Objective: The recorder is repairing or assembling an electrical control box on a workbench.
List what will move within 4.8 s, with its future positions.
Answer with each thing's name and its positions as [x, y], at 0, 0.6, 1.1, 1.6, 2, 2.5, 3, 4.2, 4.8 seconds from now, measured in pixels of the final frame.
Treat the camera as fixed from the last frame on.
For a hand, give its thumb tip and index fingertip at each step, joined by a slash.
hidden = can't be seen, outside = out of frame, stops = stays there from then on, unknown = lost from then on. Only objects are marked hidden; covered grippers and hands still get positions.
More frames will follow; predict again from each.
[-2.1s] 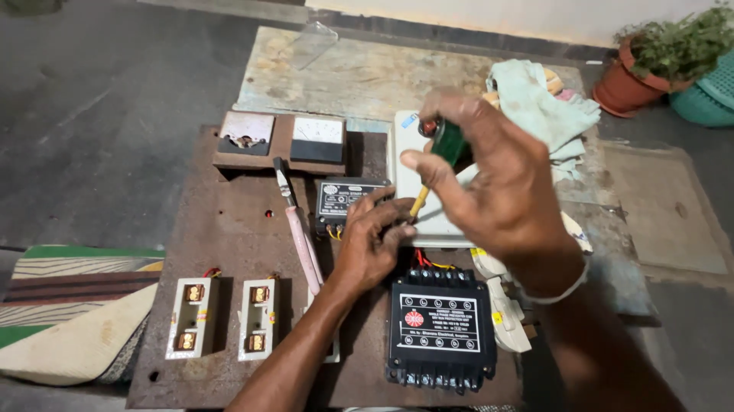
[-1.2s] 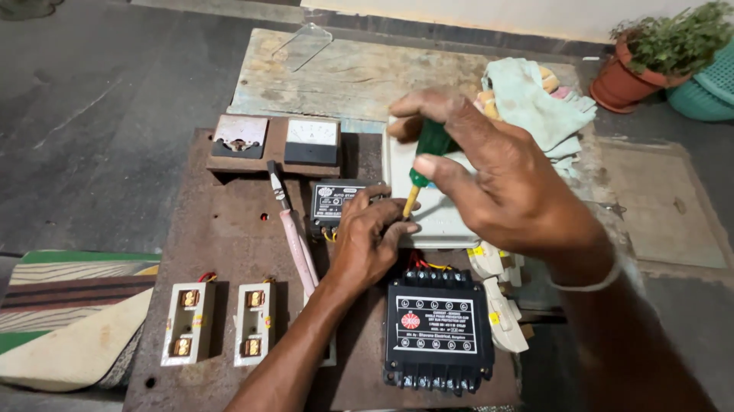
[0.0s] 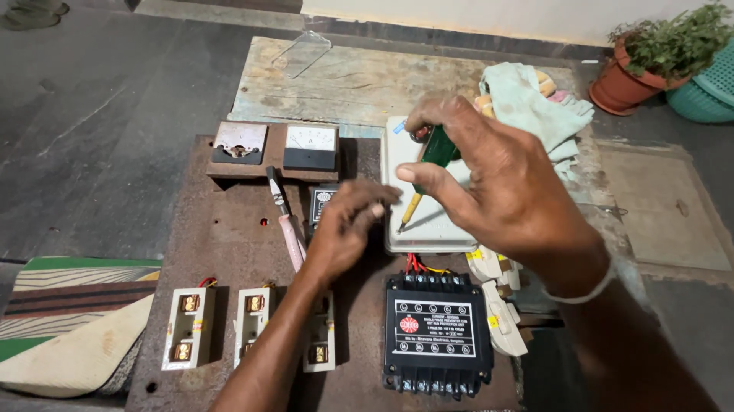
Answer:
green-handled screwdriver with yellow shaft: [428, 169] [422, 154] [526, 116] [480, 168] [480, 171] [494, 111] [520, 30] stops
left hand: [384, 206]/[396, 204] [413, 130]/[411, 124] [395, 125]/[400, 130] [395, 123]/[394, 142] [397, 125]/[395, 142] [407, 138]/[424, 120] [441, 121]/[460, 119] [446, 115]/[456, 110] [458, 112]/[463, 111]
right hand: [405, 167]/[411, 121] [399, 165]/[409, 109] [532, 40]/[530, 46] [448, 122]/[444, 143] [447, 123]/[450, 146] [513, 30]/[488, 72] outside/[532, 4] outside/[526, 5] outside

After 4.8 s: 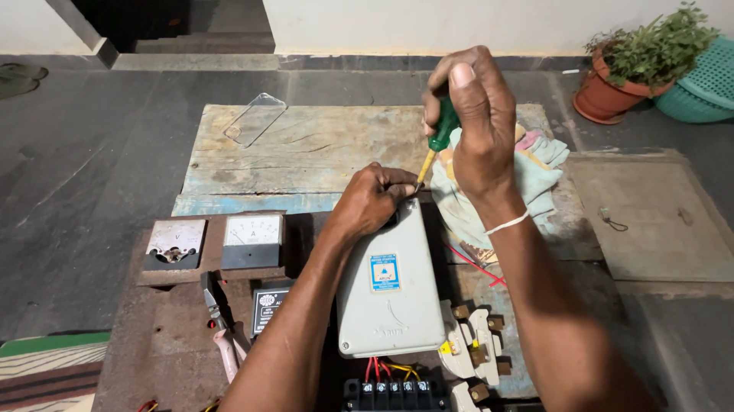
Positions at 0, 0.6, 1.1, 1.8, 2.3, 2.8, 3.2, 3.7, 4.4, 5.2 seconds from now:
green-handled screwdriver with yellow shaft: [439, 137] [426, 131] [429, 127] [420, 131] [424, 131] [426, 139] [423, 132] [425, 131] [420, 131] [419, 129]
left hand: [410, 188]/[417, 184] [404, 186]/[415, 187] [400, 188]/[417, 184] [406, 189]/[416, 183] [407, 196]/[411, 189] [414, 197]/[415, 188] [404, 200]/[410, 189] [386, 208]/[411, 193] [390, 207]/[413, 191] [396, 202]/[413, 190]
right hand: [462, 72]/[438, 97] [405, 118]/[407, 69] [415, 113]/[420, 55] [398, 129]/[398, 61] [417, 123]/[415, 55] [411, 119]/[420, 69] [414, 116]/[418, 62] [416, 109]/[419, 57] [415, 114]/[409, 60] [405, 116]/[407, 59]

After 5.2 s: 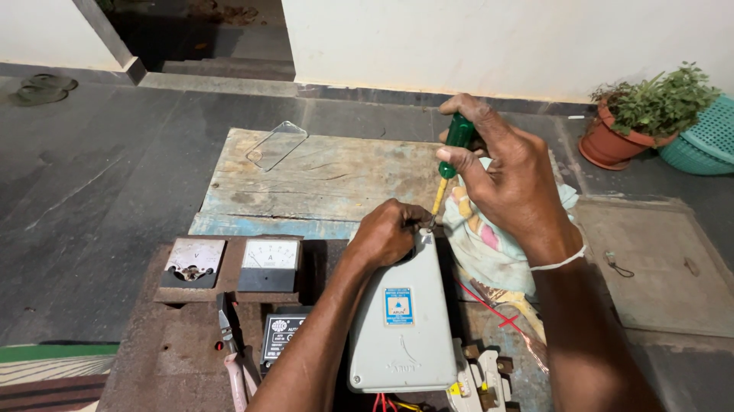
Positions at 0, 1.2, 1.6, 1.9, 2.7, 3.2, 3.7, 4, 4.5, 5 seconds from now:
green-handled screwdriver with yellow shaft: [448, 167] [456, 169] [449, 173] [447, 175] [448, 183] [452, 180] [459, 179] [456, 180] stops
right hand: [436, 153]/[443, 102] [435, 151]/[456, 97] [439, 164]/[441, 106] [436, 164]/[437, 108] [444, 172]/[437, 120] [446, 165]/[443, 118] [447, 162]/[459, 117] [434, 168]/[448, 123] [452, 160]/[457, 115] [447, 169]/[437, 127]

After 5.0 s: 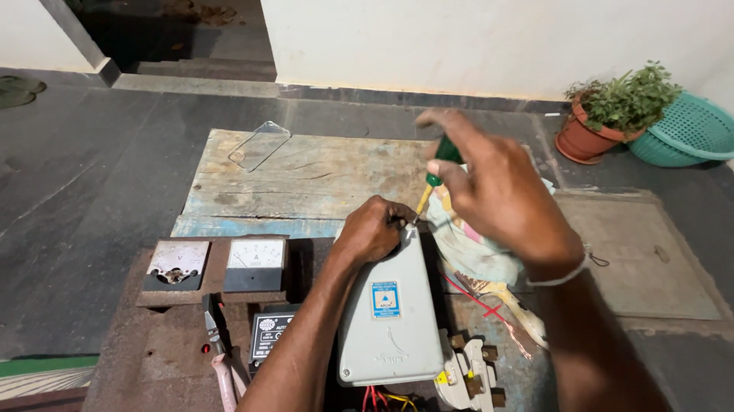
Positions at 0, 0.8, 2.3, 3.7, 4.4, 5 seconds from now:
green-handled screwdriver with yellow shaft: [436, 176] [437, 176] [440, 171] [434, 170] [413, 188] [426, 140]
left hand: [397, 226]/[416, 219] [399, 224]/[417, 218] [408, 224]/[418, 227] [425, 215]/[426, 218] [417, 221]/[423, 214] [415, 228]/[413, 223]
right hand: [429, 162]/[419, 121] [424, 164]/[422, 124] [432, 154]/[440, 115] [427, 113]/[435, 154] [411, 106]/[415, 143] [415, 105]/[409, 140]

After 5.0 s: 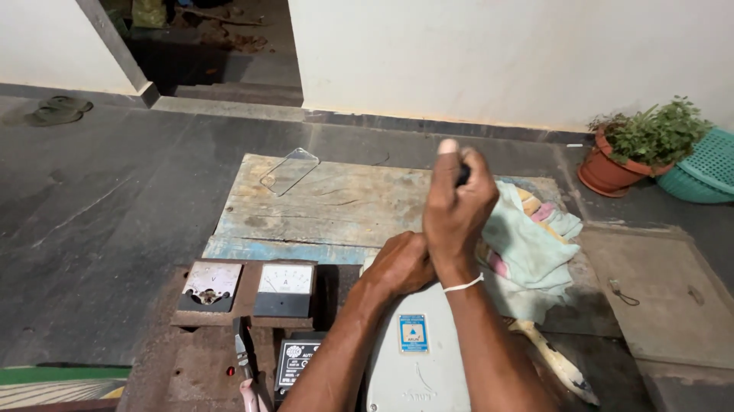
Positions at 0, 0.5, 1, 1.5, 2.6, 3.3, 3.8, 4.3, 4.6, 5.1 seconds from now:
green-handled screwdriver with yellow shaft: [461, 179] [461, 176] [457, 208] [460, 207] [461, 224] [459, 209] [456, 213] [462, 215] [453, 223] [439, 234]
right hand: [451, 145]/[443, 177] [446, 146]/[446, 184] [459, 142]/[462, 176] [467, 137]/[468, 171] [494, 144]/[479, 177] [458, 145]/[459, 184] [461, 155]/[454, 192] [464, 159]/[462, 190] [467, 144]/[461, 183] [420, 188]/[432, 212]

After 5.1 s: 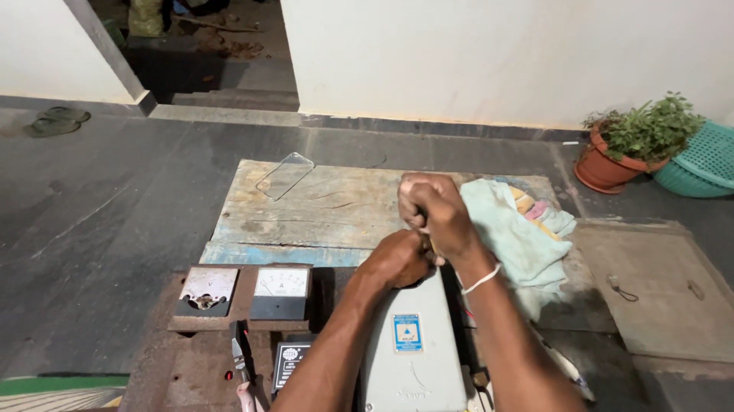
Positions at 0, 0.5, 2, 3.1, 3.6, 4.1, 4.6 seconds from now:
green-handled screwdriver with yellow shaft: [429, 232] [449, 207] [458, 212] [456, 226] [444, 235] [445, 222] [454, 204]
left hand: [433, 261]/[430, 261] [436, 246]/[447, 245] [443, 252]/[449, 250] [439, 251]/[445, 252] [441, 250]/[443, 251] [442, 250]/[445, 255] [433, 255]/[437, 256]
right hand: [410, 187]/[421, 211] [451, 136]/[456, 168] [464, 164]/[466, 191] [508, 136]/[491, 172] [464, 140]/[463, 161] [447, 168]/[450, 145] [447, 183]/[446, 154]

